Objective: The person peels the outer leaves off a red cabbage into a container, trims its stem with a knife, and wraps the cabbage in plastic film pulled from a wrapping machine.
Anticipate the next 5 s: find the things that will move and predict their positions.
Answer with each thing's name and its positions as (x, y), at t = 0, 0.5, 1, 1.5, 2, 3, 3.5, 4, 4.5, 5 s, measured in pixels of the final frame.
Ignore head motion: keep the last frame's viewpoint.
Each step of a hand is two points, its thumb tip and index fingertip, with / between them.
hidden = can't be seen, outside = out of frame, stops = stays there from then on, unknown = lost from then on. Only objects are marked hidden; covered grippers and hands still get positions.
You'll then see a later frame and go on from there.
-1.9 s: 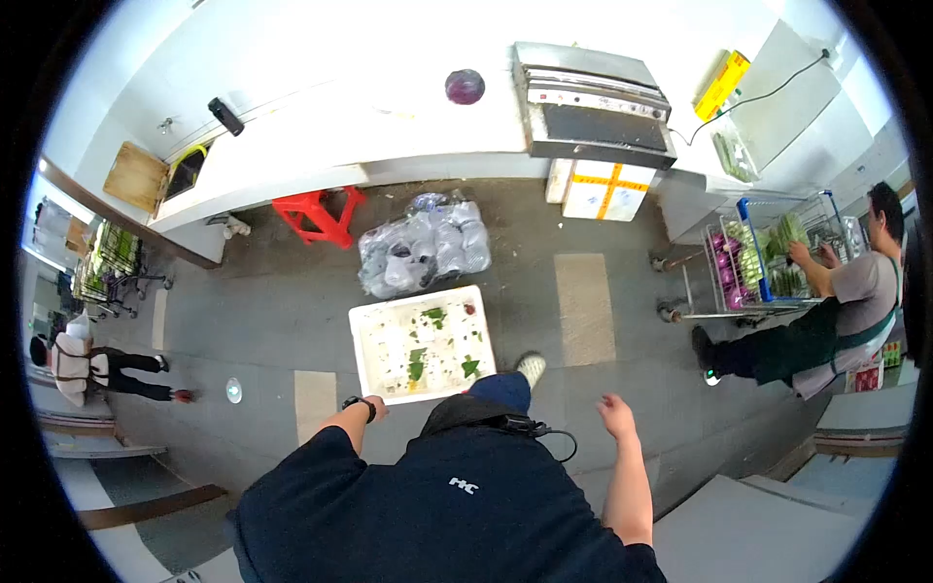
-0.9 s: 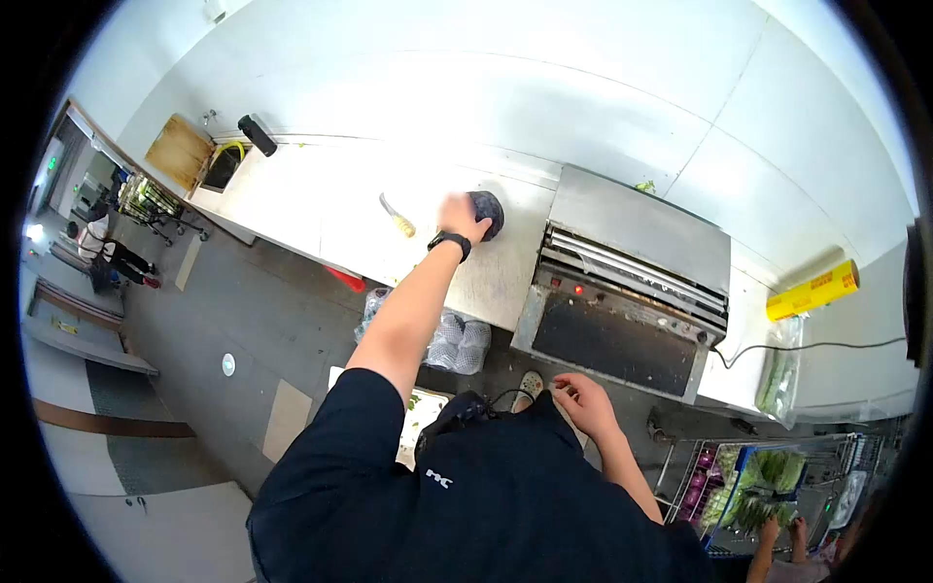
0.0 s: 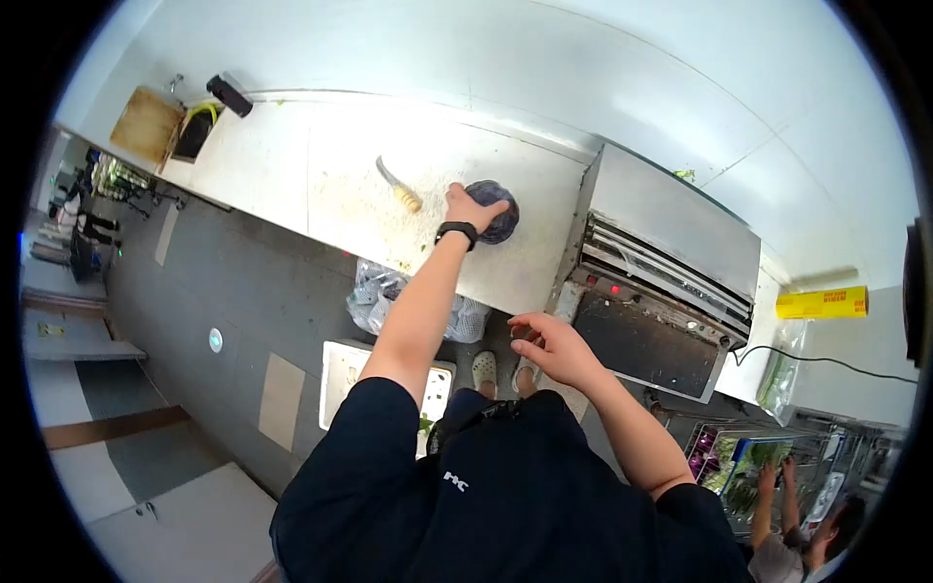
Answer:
red cabbage: (490, 213) (475, 248) (635, 348) (665, 359) (662, 358) (659, 371) (660, 366) (661, 373) (656, 375) (622, 379)
dark purple cabbage leaf: hidden hidden hidden hidden hidden hidden (655, 383) (627, 404) (379, 458) (356, 460)
left hand: (505, 202)/(457, 182) (488, 270)/(449, 223) (597, 367)/(654, 348) (635, 378)/(675, 353) (642, 361)/(649, 349) (644, 355)/(636, 348) (609, 350)/(604, 343) (586, 373)/(589, 352) (359, 420)/(359, 411) (512, 427)/(518, 404)
right hand: (515, 343)/(513, 321) (486, 226)/(509, 218) (651, 343)/(658, 312) (677, 355)/(698, 331) (670, 357)/(678, 331) (659, 377)/(689, 347) (675, 377)/(691, 351) (660, 378)/(687, 355) (686, 381)/(667, 362) (642, 389)/(646, 361)

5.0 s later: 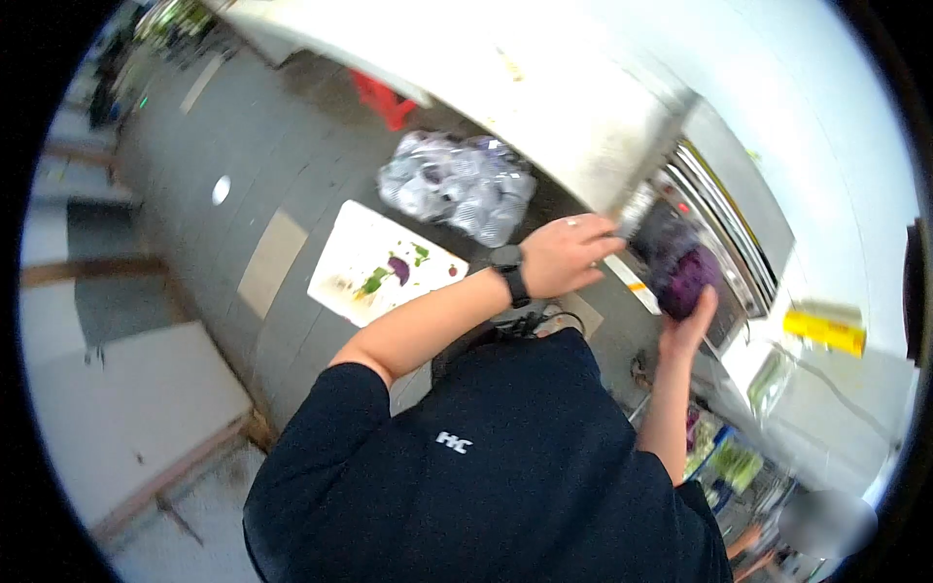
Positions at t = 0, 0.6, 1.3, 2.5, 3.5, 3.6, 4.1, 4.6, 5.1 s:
red cabbage: (685, 278) (718, 302) (720, 287) (706, 277) (701, 267) (700, 267) (702, 269) (698, 268) (707, 270)
left hand: (600, 269)/(620, 239) (685, 299)/(687, 295) (538, 262)/(533, 241) (701, 246)/(713, 243) (687, 267)/(696, 228) (684, 259)/(691, 233) (690, 239)/(694, 232) (688, 242)/(682, 235) (679, 271)/(682, 265)
right hand: (710, 286)/(706, 273) (736, 311)/(714, 286) (727, 290)/(745, 289) (726, 280)/(728, 261) (707, 284)/(729, 259) (708, 284)/(731, 257) (709, 279)/(728, 253) (707, 276)/(728, 254) (711, 272)/(733, 259)

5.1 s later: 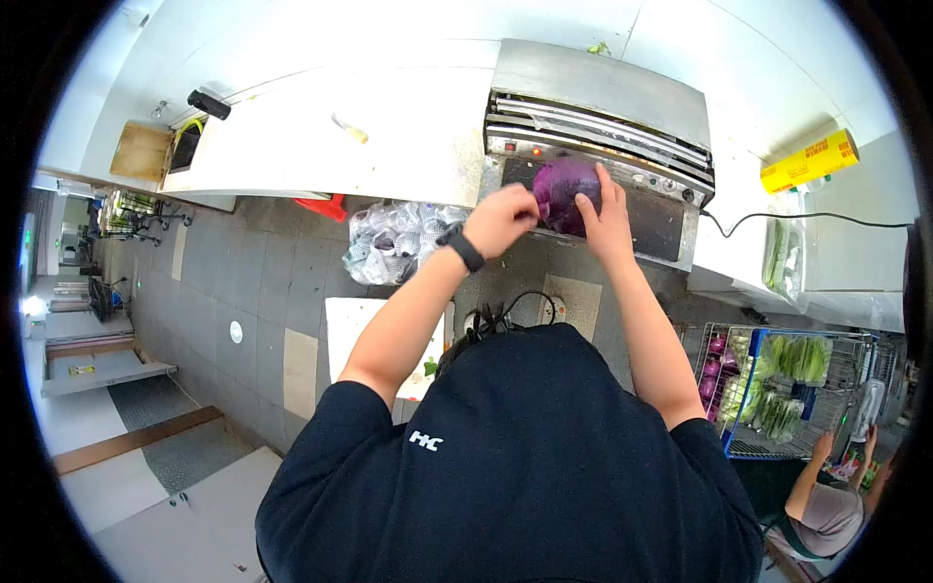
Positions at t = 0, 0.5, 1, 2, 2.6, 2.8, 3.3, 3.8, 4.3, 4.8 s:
left hand: (531, 217)/(530, 210) (500, 227)/(491, 207) (518, 223)/(519, 223) (383, 323)/(375, 318) (572, 189)/(554, 160) (578, 190)/(563, 166) (571, 192)/(554, 184) (566, 195)/(561, 185) (562, 200)/(575, 177) (539, 215)/(550, 211)
right hand: (577, 194)/(600, 164) (562, 190)/(586, 162) (557, 191)/(584, 157) (548, 196)/(590, 171) (577, 217)/(611, 179) (590, 214)/(612, 175) (574, 238)/(602, 183) (565, 239)/(600, 189) (574, 221)/(607, 182) (574, 204)/(594, 177)

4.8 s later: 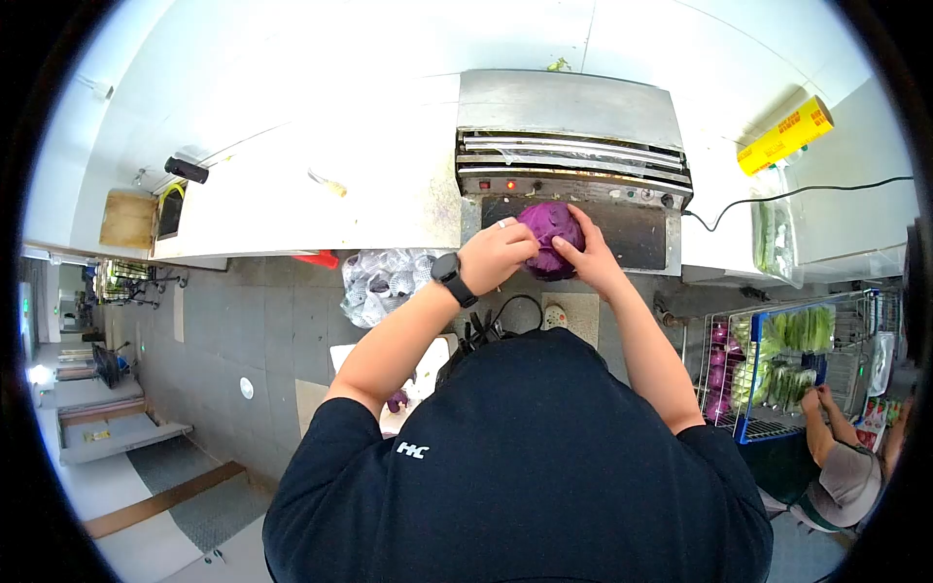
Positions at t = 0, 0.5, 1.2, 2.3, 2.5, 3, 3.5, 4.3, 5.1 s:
red cabbage: (550, 240) (550, 232) (543, 222) (548, 226) (548, 228) (553, 228) (553, 230) (555, 232) (549, 239)
left hand: (521, 256)/(531, 251) (380, 319)/(375, 307) (529, 247)/(500, 220) (377, 370)/(364, 371) (396, 365)/(370, 355) (537, 239)/(539, 202) (529, 242)/(530, 210) (534, 239)/(539, 199) (487, 218)/(480, 216)
right hand: (554, 237)/(570, 205) (568, 210)/(576, 204) (536, 216)/(576, 187) (544, 226)/(574, 189) (544, 227)/(574, 190) (544, 237)/(577, 194) (545, 242)/(579, 195) (543, 245)/(580, 196) (549, 262)/(567, 203)

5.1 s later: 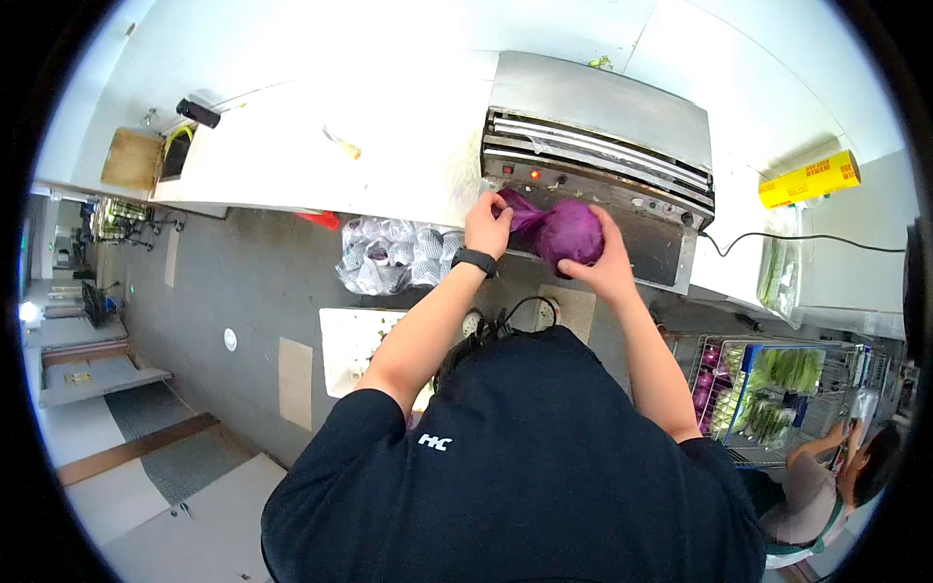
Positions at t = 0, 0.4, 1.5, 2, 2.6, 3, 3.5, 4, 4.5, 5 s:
red cabbage: (569, 238) (573, 238) (373, 207) (322, 253) (518, 217) (568, 226) (578, 237) (487, 235) (379, 267) (374, 269)
purple cabbage leaf: (518, 211) (500, 187) (290, 356) hidden hidden hidden hidden hidden hidden hidden
purple cabbage leaf strip: hidden hidden hidden hidden hidden hidden hidden (410, 280) (313, 376) hidden
left hand: (507, 204)/(500, 201) (518, 203)/(487, 176) (297, 348)/(295, 348) (328, 290)/(280, 242) (461, 241)/(459, 185) (529, 236)/(561, 203) (544, 256)/(549, 254) (380, 309)/(371, 317) (322, 377)/(315, 374) (388, 321)/(352, 290)
right hand: (565, 261)/(592, 204) (611, 264)/(592, 204) (421, 176)/(351, 193) (386, 241)/(374, 245) (525, 255)/(557, 183) (575, 250)/(596, 193) (589, 248)/(600, 205) (526, 226)/(499, 218) (406, 241)/(380, 254) (391, 275)/(416, 230)

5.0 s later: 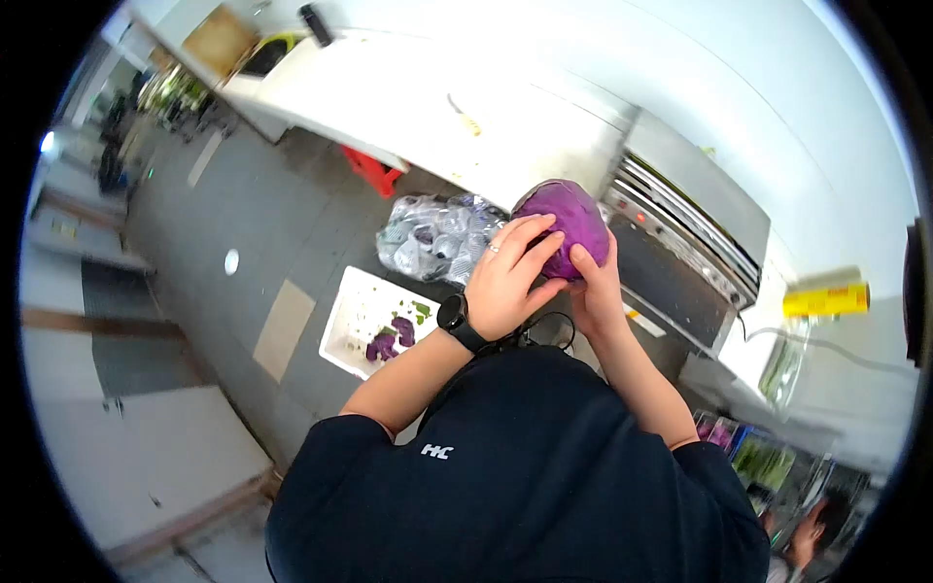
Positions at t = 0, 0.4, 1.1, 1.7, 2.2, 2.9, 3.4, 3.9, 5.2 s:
red cabbage: (563, 229) (641, 263) (661, 267) (675, 274) (673, 253) (490, 236) (481, 214) (583, 250) (662, 281)
purple cabbage leaf: hidden hidden hidden hidden (632, 267) (504, 315) (352, 332) hidden hidden
left hand: (559, 280)/(562, 234) (605, 293)/(624, 268) (627, 285)/(653, 274) (649, 268)/(669, 266) (609, 270)/(622, 263) (465, 294)/(462, 295) (369, 340)/(346, 329) (571, 249)/(566, 203) (648, 273)/(657, 263)
right hand: (577, 242)/(590, 218) (648, 270)/(656, 251) (678, 270)/(661, 254) (698, 276)/(668, 267) (713, 267)/(673, 244) (536, 207)/(482, 217) (524, 185)/(487, 189) (581, 283)/(612, 220) (654, 305)/(675, 258)

